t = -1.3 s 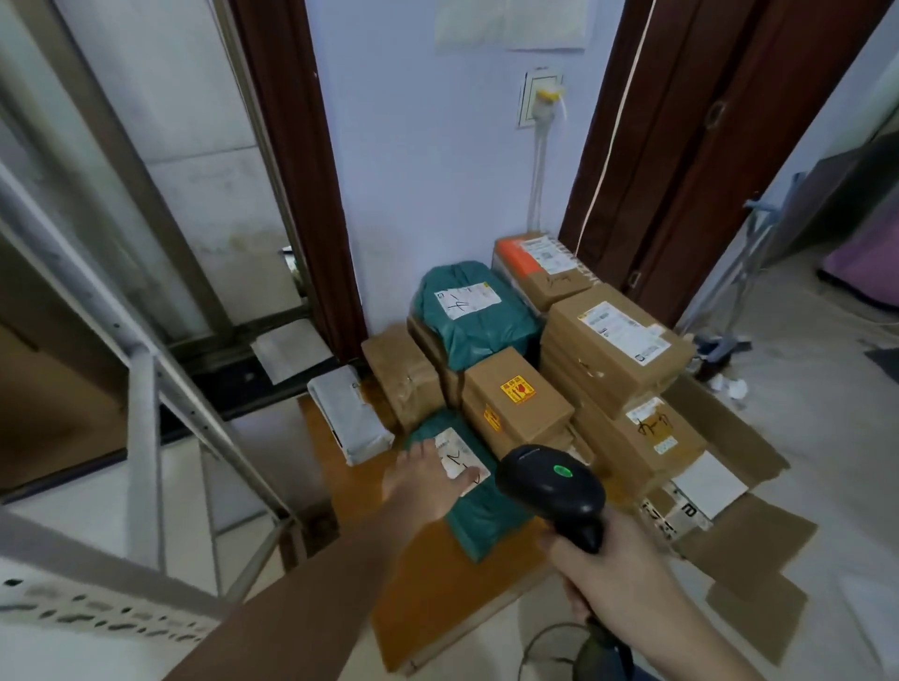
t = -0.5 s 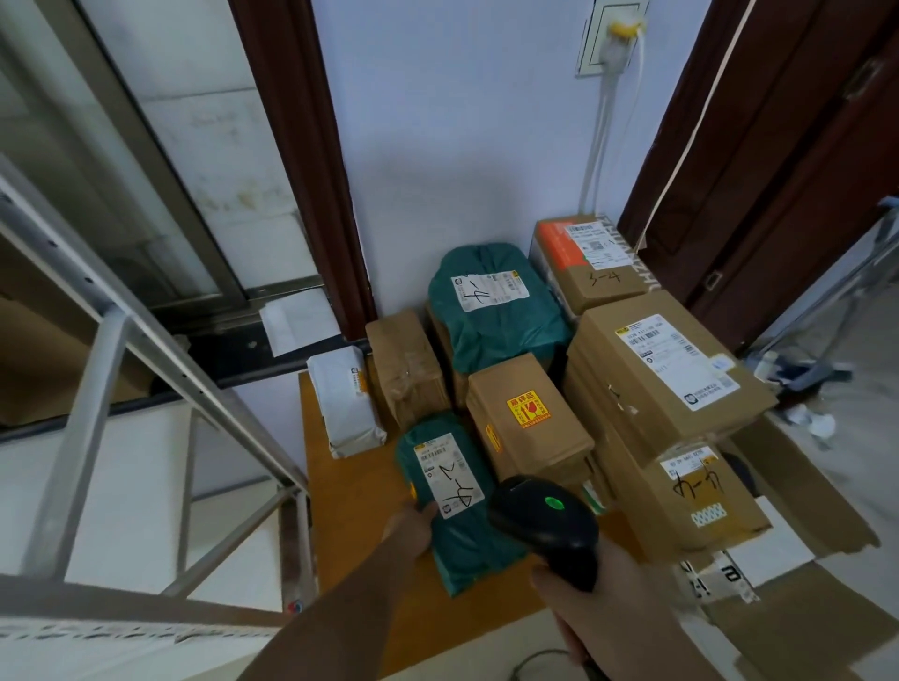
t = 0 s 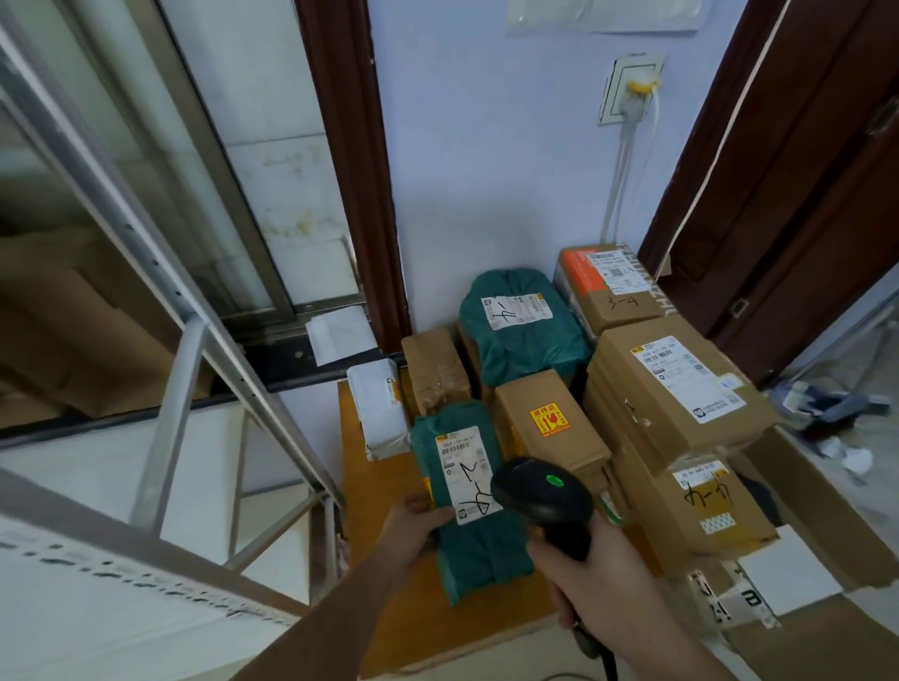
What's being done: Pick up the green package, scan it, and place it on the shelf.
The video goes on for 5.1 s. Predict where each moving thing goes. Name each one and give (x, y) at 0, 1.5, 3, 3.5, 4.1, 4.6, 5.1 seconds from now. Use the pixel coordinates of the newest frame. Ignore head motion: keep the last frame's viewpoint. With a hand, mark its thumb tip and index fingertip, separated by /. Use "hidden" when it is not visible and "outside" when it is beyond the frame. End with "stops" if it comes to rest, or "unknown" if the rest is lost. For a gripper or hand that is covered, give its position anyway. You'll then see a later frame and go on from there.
black barcode scanner: (549, 503) (586, 451) outside hidden hidden hidden hidden
flat green mailer package: (469, 494) (497, 443) outside hidden hidden hidden hidden
left hand: (459, 515)/(438, 504) (480, 455)/(478, 416) outside unknown
right hand: (529, 546)/(538, 536) (551, 500)/(566, 517) outside unknown

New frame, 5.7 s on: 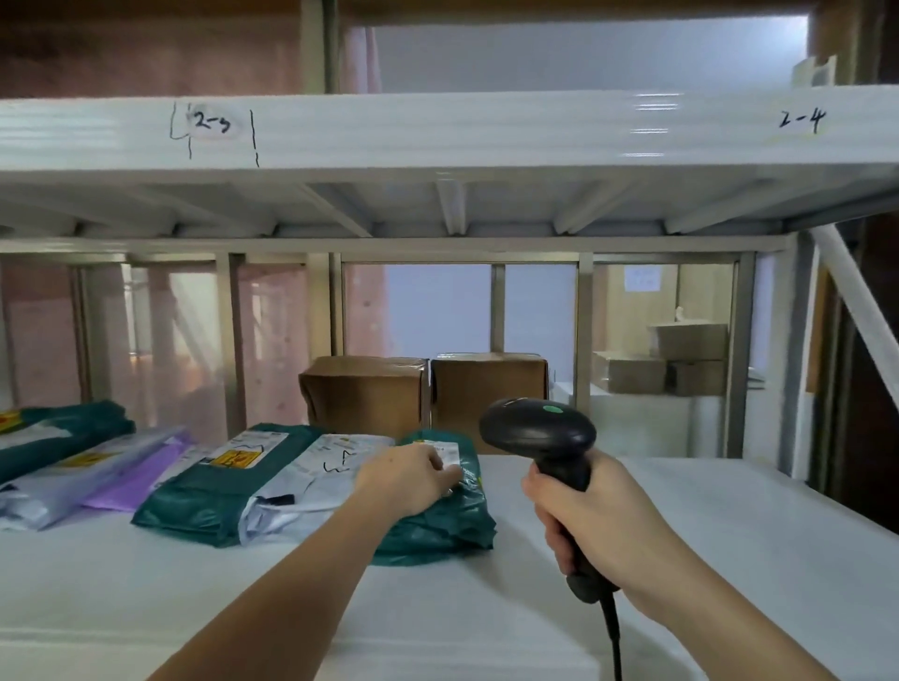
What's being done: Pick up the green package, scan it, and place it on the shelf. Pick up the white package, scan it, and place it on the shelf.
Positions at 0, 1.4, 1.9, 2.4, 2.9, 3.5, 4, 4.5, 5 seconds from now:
black barcode scanner: (545, 435) hidden hidden hidden outside outside outside outside outside

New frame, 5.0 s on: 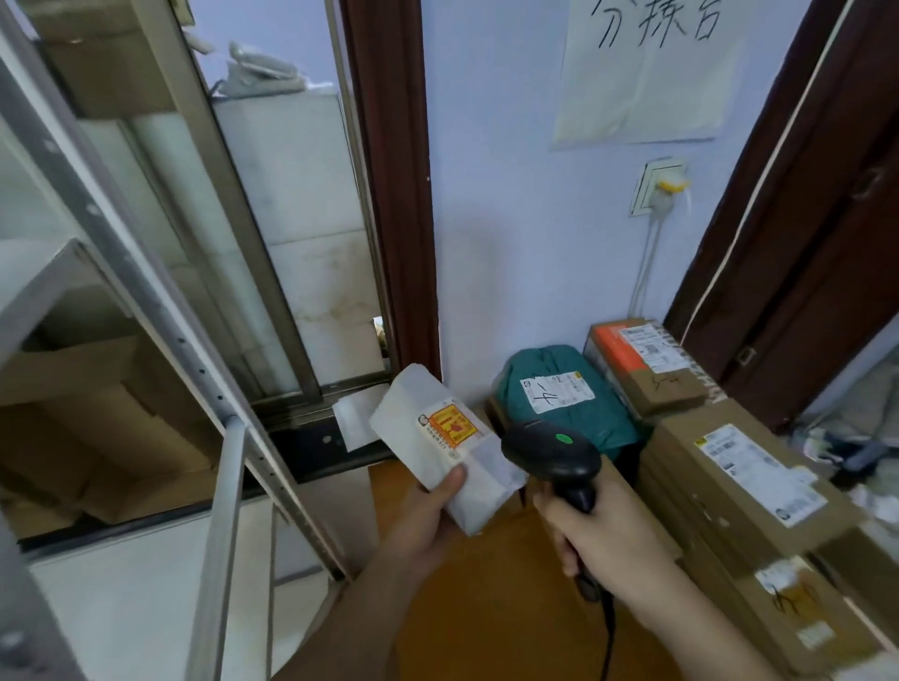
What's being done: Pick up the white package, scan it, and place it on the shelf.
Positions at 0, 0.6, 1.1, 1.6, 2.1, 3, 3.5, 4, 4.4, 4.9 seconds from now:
black barcode scanner: (556, 459) (624, 460) (653, 450) (693, 452) (683, 447) (613, 461) (602, 491) (624, 573) outside hidden
white mailer package: (447, 447) (495, 444) (519, 435) (552, 440) (538, 425) (529, 433) (500, 457) (513, 535) outside outside
left hand: (468, 474)/(463, 459) (476, 440)/(498, 424) (471, 423)/(501, 412) (458, 401)/(470, 386) (487, 383)/(492, 386) (500, 409)/(496, 396) (472, 429)/(466, 419) (472, 502)/(467, 480) outside/(465, 662) unknown
right hand: (537, 498)/(552, 505) (585, 488)/(599, 495) (596, 479)/(614, 465) (641, 476)/(654, 462) (631, 469)/(642, 475) (582, 497)/(595, 512) (576, 535)/(587, 542) (600, 635)/(619, 659) outside unknown

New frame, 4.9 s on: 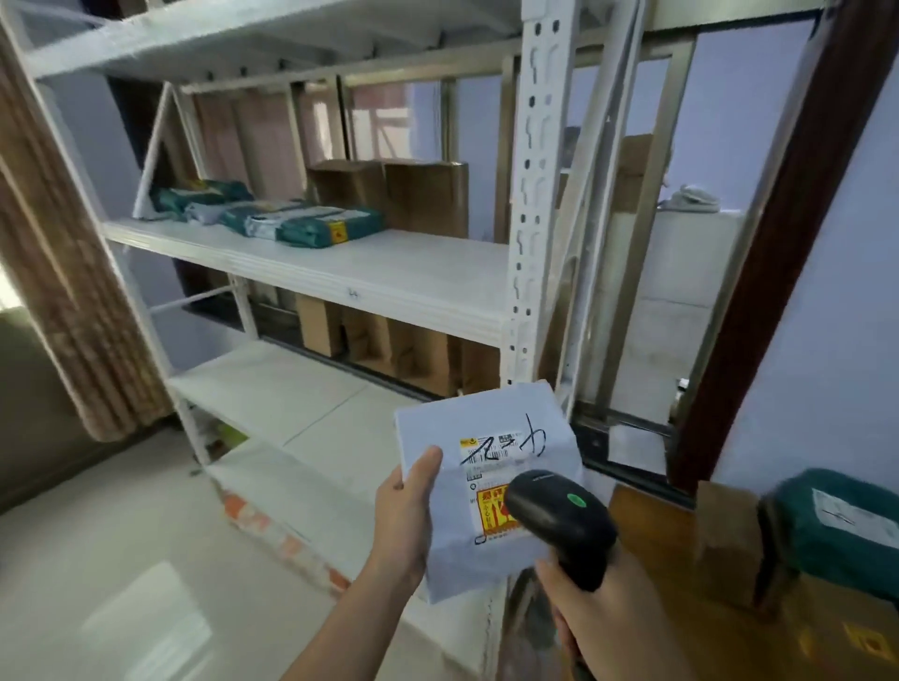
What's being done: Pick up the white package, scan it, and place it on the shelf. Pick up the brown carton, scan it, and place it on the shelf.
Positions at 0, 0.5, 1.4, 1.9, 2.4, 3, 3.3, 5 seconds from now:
black barcode scanner: (566, 522) (288, 453) (316, 228) (352, 218) (342, 209) (357, 224) (377, 239) outside
white mailer package: (487, 487) (238, 427) (274, 230) (336, 209) (366, 228) (342, 229) (345, 226) hidden
left hand: (437, 457)/(452, 460) (179, 397)/(204, 403) (230, 193)/(250, 206) (328, 170)/(335, 183) (370, 196)/(367, 193) (383, 235)/(408, 232) (419, 230)/(434, 218) (870, 662)/(840, 584)
right hand: (537, 571)/(552, 575) (261, 499)/(272, 468) (298, 252)/(305, 261) (339, 240)/(342, 242) (330, 229)/(335, 235) (345, 245)/(346, 248) (363, 262)/(366, 267) outside

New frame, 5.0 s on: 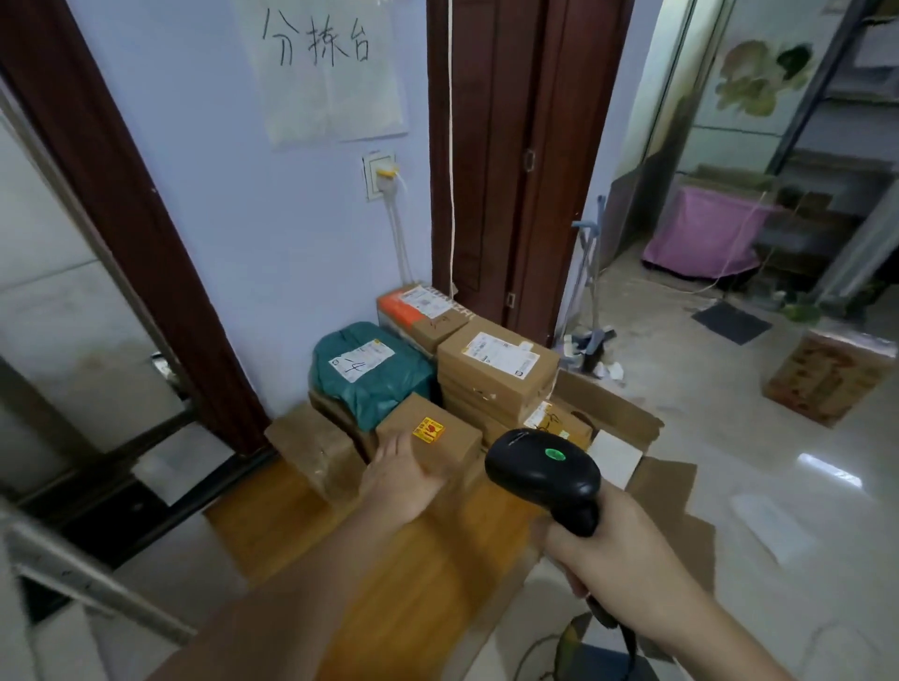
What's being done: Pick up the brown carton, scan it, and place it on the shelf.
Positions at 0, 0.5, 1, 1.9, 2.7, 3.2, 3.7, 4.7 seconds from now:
black barcode scanner: (551, 480) (527, 419) (521, 421) (524, 428) (523, 427) (527, 427) (520, 437) (489, 454)
small brown carton with yellow fragile sticker: (430, 437) (430, 437) (423, 442) (402, 449) (431, 447) (422, 437) (420, 461) (430, 462)
right hand: (533, 529)/(548, 522) (520, 456)/(531, 452) (516, 452)/(531, 454) (519, 463)/(539, 468) (517, 460)/(534, 468) (521, 463)/(547, 471) (518, 475)/(535, 477) (486, 492)/(496, 490)

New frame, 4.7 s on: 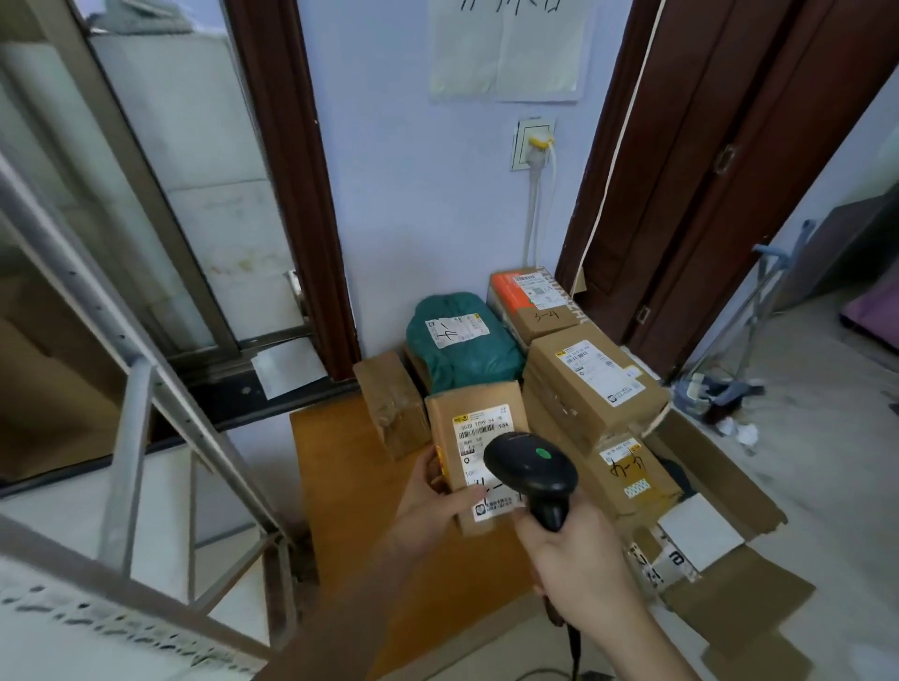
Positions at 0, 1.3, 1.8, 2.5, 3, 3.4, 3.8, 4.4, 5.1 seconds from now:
black barcode scanner: (535, 475) hidden hidden hidden hidden hidden hidden hidden outside
small brown carton with yellow fragile sticker: (482, 454) hidden hidden hidden hidden outside hidden hidden hidden

